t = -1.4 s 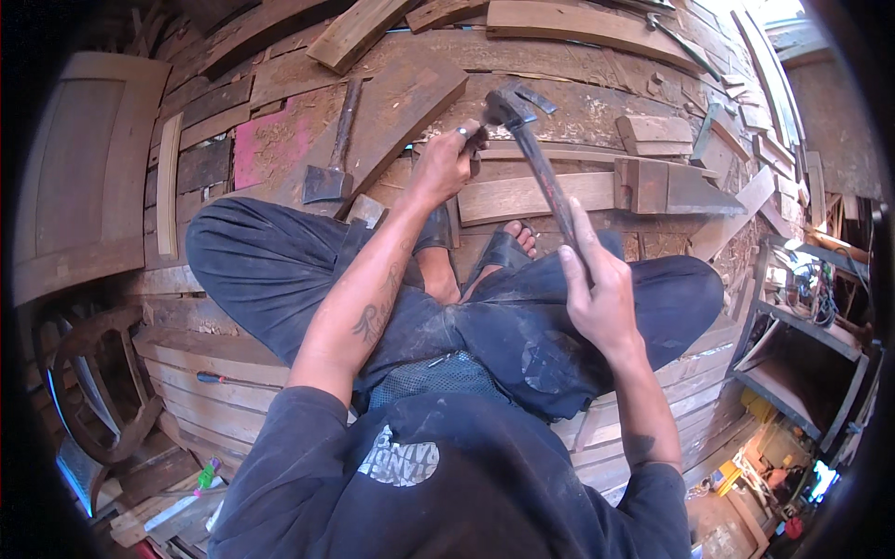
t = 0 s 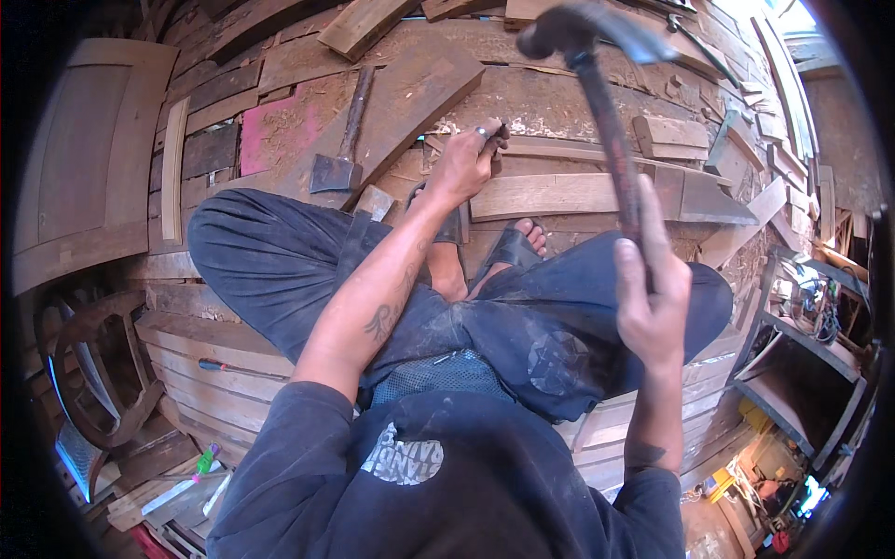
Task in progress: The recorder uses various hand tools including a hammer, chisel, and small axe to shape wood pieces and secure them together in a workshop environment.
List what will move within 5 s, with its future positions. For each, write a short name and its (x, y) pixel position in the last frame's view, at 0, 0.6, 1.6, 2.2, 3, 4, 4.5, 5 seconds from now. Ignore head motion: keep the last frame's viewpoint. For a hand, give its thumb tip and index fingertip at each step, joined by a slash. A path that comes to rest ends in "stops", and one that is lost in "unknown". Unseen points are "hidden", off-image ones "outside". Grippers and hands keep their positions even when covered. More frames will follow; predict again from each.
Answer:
claw hammer: (604, 119) (628, 128) (582, 178) (586, 179) (620, 183) (580, 165) (576, 161) (562, 180)
short brown wooden-handled chisel: (495, 138) (506, 142) (519, 156) (510, 154) (508, 162) (495, 134) stops
small thin wooden stick: hidden hidden hidden hidden hidden (466, 133) (405, 85) (393, 74)
left hand: (495, 143)/(503, 131) (504, 150)/(512, 141) (512, 160)/(523, 149) (503, 159)/(513, 144) (477, 157)/(468, 146) (479, 143)/(468, 126) (403, 85)/(409, 83) (390, 69)/(395, 64)
right hand: (624, 250)/(641, 188) (636, 264)/(656, 203) (603, 271)/(616, 217) (605, 267)/(613, 216) (613, 177)/(609, 182) (575, 181)/(590, 165) (574, 187)/(589, 166) (562, 210)/(570, 198)

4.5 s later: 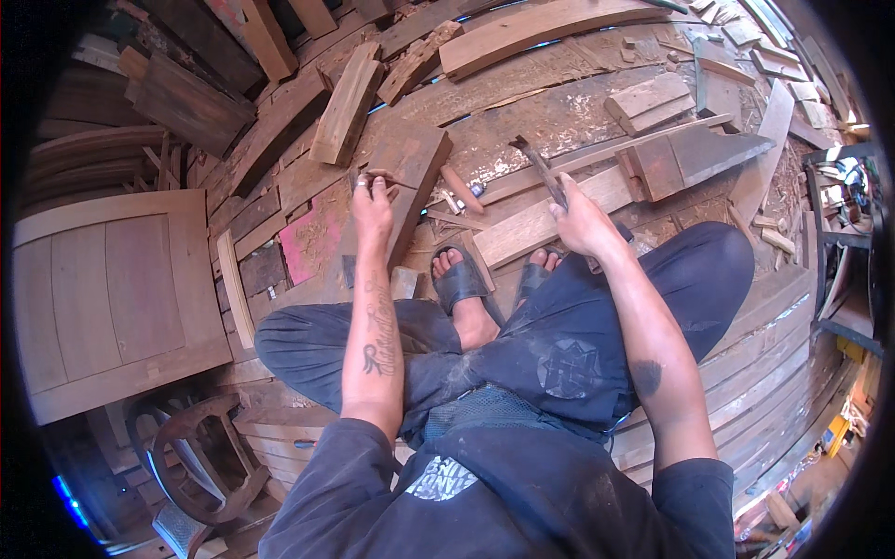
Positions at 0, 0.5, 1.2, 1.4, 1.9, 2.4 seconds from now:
claw hammer: (548, 182) (542, 205) (544, 201) (540, 199) (551, 199) (555, 208)
small thin wooden stick: (383, 177) (373, 170) (409, 167) (447, 186) (485, 201) (374, 210)
left hand: (381, 179)/(386, 174) (369, 167)/(372, 162) (413, 165)/(415, 165) (452, 188)/(455, 187) (496, 204)/(496, 207) (385, 213)/(392, 213)
right hand: (557, 206)/(568, 178) (555, 232)/(562, 217) (555, 249)/(558, 224) (554, 252)/(556, 216) (571, 228)/(567, 219) (661, 131)/(714, 160)

